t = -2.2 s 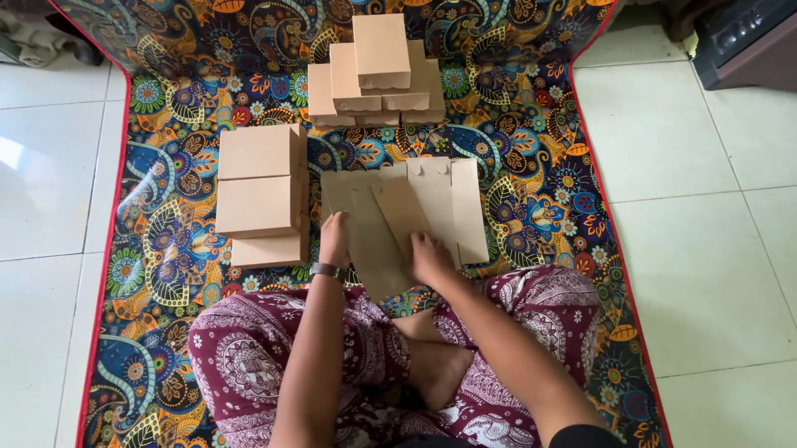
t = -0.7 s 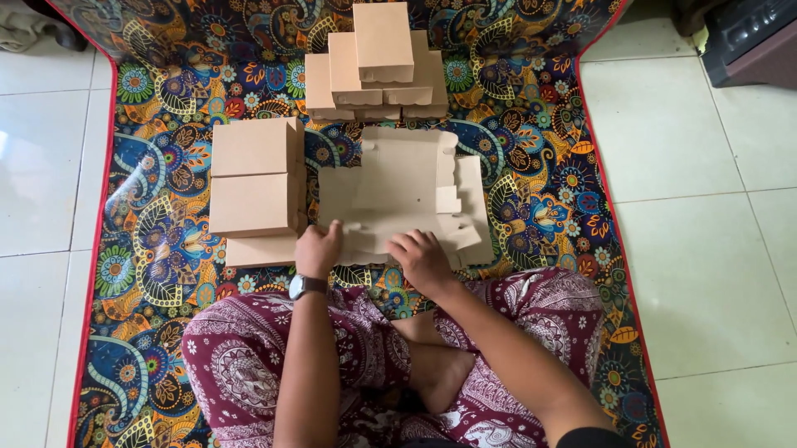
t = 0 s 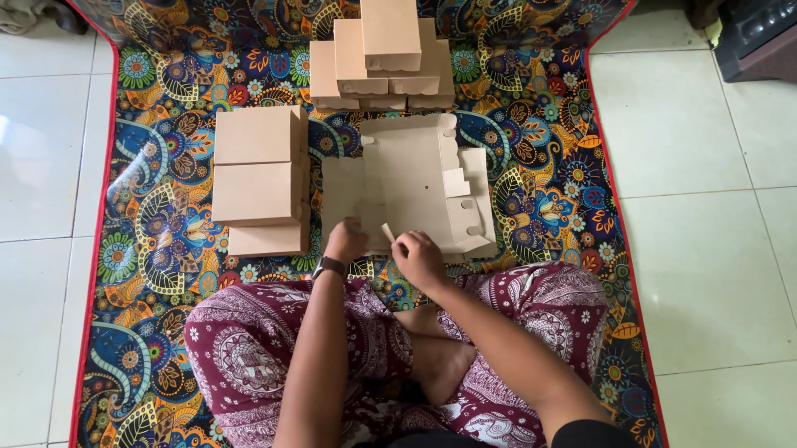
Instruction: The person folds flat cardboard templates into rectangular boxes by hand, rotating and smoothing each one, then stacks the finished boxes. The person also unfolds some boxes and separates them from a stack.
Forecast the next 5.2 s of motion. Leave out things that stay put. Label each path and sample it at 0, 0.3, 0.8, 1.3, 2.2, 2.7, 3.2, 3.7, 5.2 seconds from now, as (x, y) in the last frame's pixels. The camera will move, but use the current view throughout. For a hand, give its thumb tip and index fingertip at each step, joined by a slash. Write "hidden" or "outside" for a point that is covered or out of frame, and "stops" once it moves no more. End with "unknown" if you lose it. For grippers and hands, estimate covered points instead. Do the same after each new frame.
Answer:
brown cardboard box folded from a template: (411, 187) (412, 185) (416, 187) (413, 186) (398, 187) (386, 176) (386, 178) (388, 179) (387, 194)
left hand: (368, 236)/(363, 222) (373, 244)/(379, 237) (390, 240)/(381, 224) (393, 238)/(382, 230) (370, 228)/(360, 213) (373, 218)/(369, 199) (405, 224)/(397, 216) (403, 232)/(409, 221) (381, 210)/(359, 204)
right hand: (395, 242)/(397, 249) (397, 242)/(397, 243) (401, 239)/(399, 240) (397, 239)/(393, 238) (417, 220)/(412, 215) (437, 227)/(440, 222) (433, 225)/(435, 221) (415, 228)/(422, 223) (438, 234)/(439, 218)

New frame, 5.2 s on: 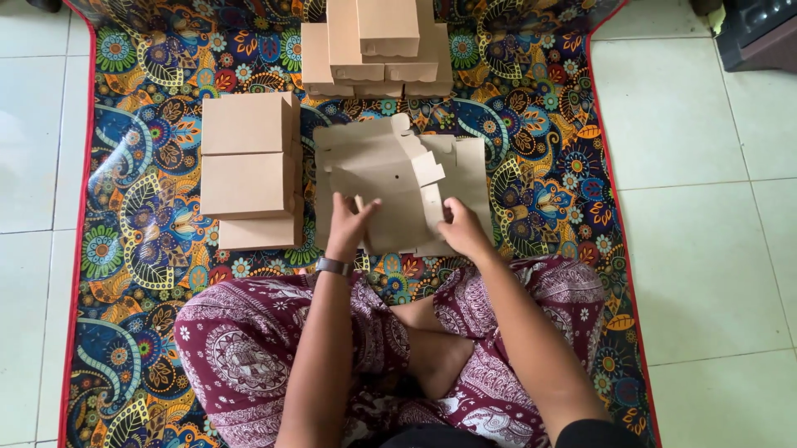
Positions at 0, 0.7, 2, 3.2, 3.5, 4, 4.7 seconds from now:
brown cardboard box folded from a template: (386, 184) (443, 167) (423, 175) (400, 174) (398, 174) (373, 180) (381, 190)
left hand: (381, 202)/(357, 195) (421, 216)/(412, 211) (397, 205)/(392, 212) (374, 195)/(381, 202) (381, 192)/(368, 194) (396, 205)/(396, 190) (413, 216)/(417, 201)
right hand: (439, 226)/(439, 209) (441, 182)/(440, 181) (406, 208)/(402, 206) (445, 187)/(454, 192) (413, 207)/(434, 203) (402, 232)/(417, 223) (423, 210)/(428, 223)

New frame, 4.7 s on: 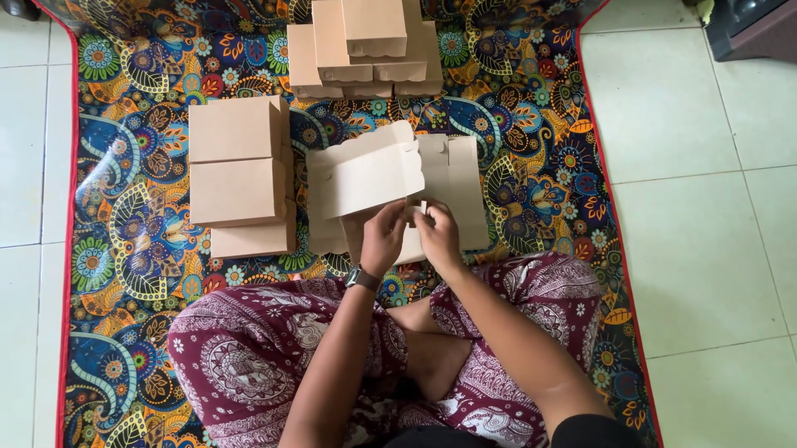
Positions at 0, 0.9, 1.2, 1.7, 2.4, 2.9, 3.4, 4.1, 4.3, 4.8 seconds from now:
brown cardboard box folded from a template: (370, 193) (370, 195) (371, 195) (400, 189) (416, 202) (427, 194) (422, 194) (420, 199) (423, 198) (428, 201)
left hand: (403, 218)/(407, 203) (403, 217)/(403, 200) (405, 220)/(408, 202) (375, 202)/(371, 192) (394, 207)/(399, 203) (410, 213)/(411, 208) (406, 213)/(405, 212) (410, 212)/(406, 212) (404, 212)/(401, 211) (402, 211)/(401, 212)
right hand: (412, 212)/(418, 225) (418, 206)/(411, 213) (411, 209)/(411, 210) (422, 213)/(430, 197) (417, 202)/(415, 218) (423, 203)/(416, 212) (420, 208)/(418, 210) (415, 211)/(417, 216) (414, 212)/(418, 217) (413, 214)/(409, 215)

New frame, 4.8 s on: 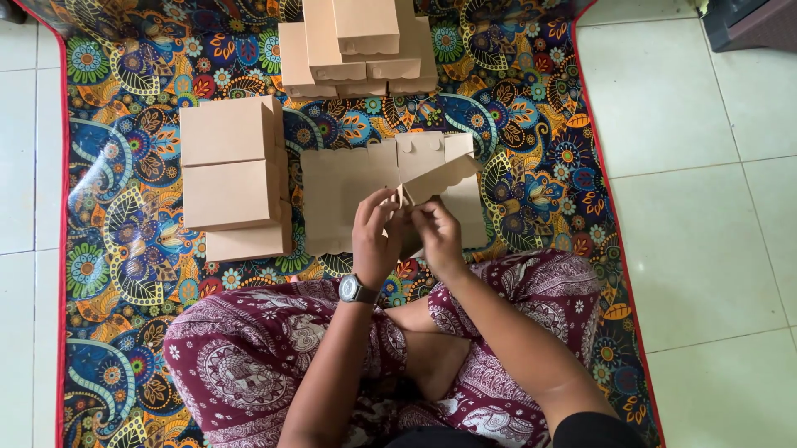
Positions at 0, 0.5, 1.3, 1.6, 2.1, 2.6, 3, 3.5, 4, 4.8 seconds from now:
brown cardboard box folded from a template: (425, 199) (425, 199) (398, 211) (391, 200) (377, 202) (376, 202) (375, 200) (378, 199) (391, 190) (399, 201)
left hand: (399, 210)/(398, 210) (415, 219)/(396, 190) (361, 200)/(347, 172) (397, 205)/(387, 210) (402, 212)/(405, 205) (401, 211)/(407, 200) (405, 215)/(396, 196) (431, 224)/(416, 196) (366, 198)/(344, 173) (358, 211)/(356, 181)
right hand: (410, 213)/(406, 214) (407, 221)/(414, 214) (438, 183)/(445, 177) (425, 198)/(425, 199) (410, 209)/(412, 210) (409, 209)/(410, 204) (416, 205)/(415, 203) (413, 205)/(425, 195) (421, 204)/(435, 183) (448, 186)/(441, 171)

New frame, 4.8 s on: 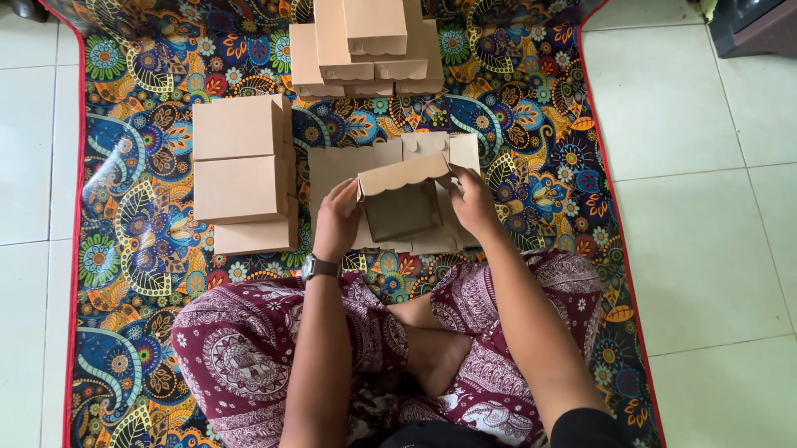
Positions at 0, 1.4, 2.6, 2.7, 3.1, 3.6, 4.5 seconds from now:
brown cardboard box folded from a template: (402, 197) (395, 187) (399, 184) (399, 185) stops
left hand: (362, 207)/(361, 177) (362, 191)/(354, 193) (380, 205)/(381, 195) stops
right hand: (450, 183)/(444, 168) (431, 195)/(444, 177) (431, 193)/(430, 198) (432, 191)/(429, 199) (428, 187)/(426, 201) (427, 190)/(431, 191) (401, 216)/(419, 180)

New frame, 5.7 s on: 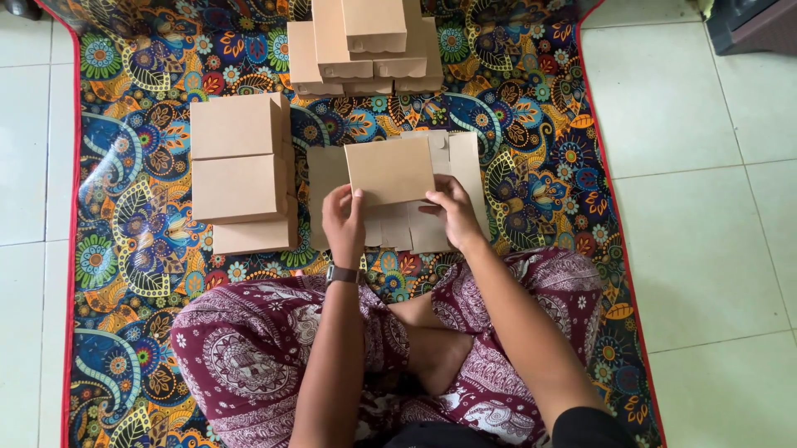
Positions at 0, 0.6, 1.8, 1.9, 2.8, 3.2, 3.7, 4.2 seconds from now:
brown cardboard box folded from a template: (390, 173) (235, 122) (218, 149) stops
flat brown cardboard template: (395, 220) (395, 220) (395, 220) (395, 220) (395, 220) (395, 220) (395, 200) (408, 200)
left hand: (360, 189)/(352, 185) (223, 146)/(193, 147) (196, 161)/(174, 163) (195, 162)/(172, 164) (181, 155)/(138, 148) (353, 212)/(348, 197) (356, 233)/(320, 195) (334, 211)/(322, 196)
right hand: (426, 191)/(429, 179) (287, 123)/(299, 135) (265, 188)/(275, 163) (273, 193)/(277, 166) (334, 253)/(331, 236) (466, 222)/(479, 205) (464, 209)/(479, 201) (480, 199)/(491, 188)

